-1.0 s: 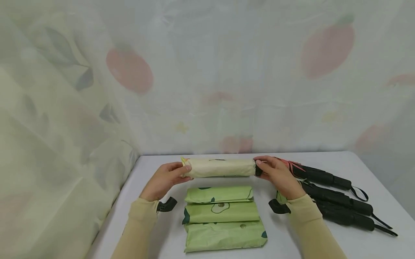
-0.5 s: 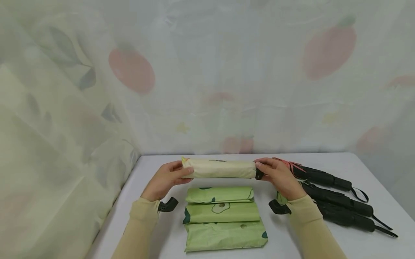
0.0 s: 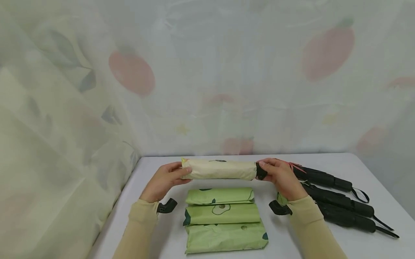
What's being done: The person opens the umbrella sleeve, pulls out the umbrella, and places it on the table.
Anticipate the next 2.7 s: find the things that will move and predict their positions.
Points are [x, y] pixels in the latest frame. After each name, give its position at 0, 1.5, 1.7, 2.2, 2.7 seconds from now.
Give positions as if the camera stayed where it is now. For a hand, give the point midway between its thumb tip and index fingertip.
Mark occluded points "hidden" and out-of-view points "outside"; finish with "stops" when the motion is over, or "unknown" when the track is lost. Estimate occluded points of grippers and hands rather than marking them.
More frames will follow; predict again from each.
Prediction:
right hand: [253, 164] [260, 162] [261, 162] [264, 160] unknown

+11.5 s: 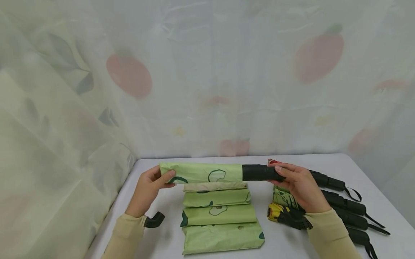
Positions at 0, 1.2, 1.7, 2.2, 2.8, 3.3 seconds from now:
green avocado-print umbrella sleeve: [202, 173] [196, 171] [195, 171] [193, 171] [191, 169] [187, 168]
left hand: [169, 173] [163, 170] [162, 170] [161, 170] [159, 168] [156, 167]
right hand: [269, 167] [274, 166] [276, 165] [278, 165] [280, 164] [285, 163]

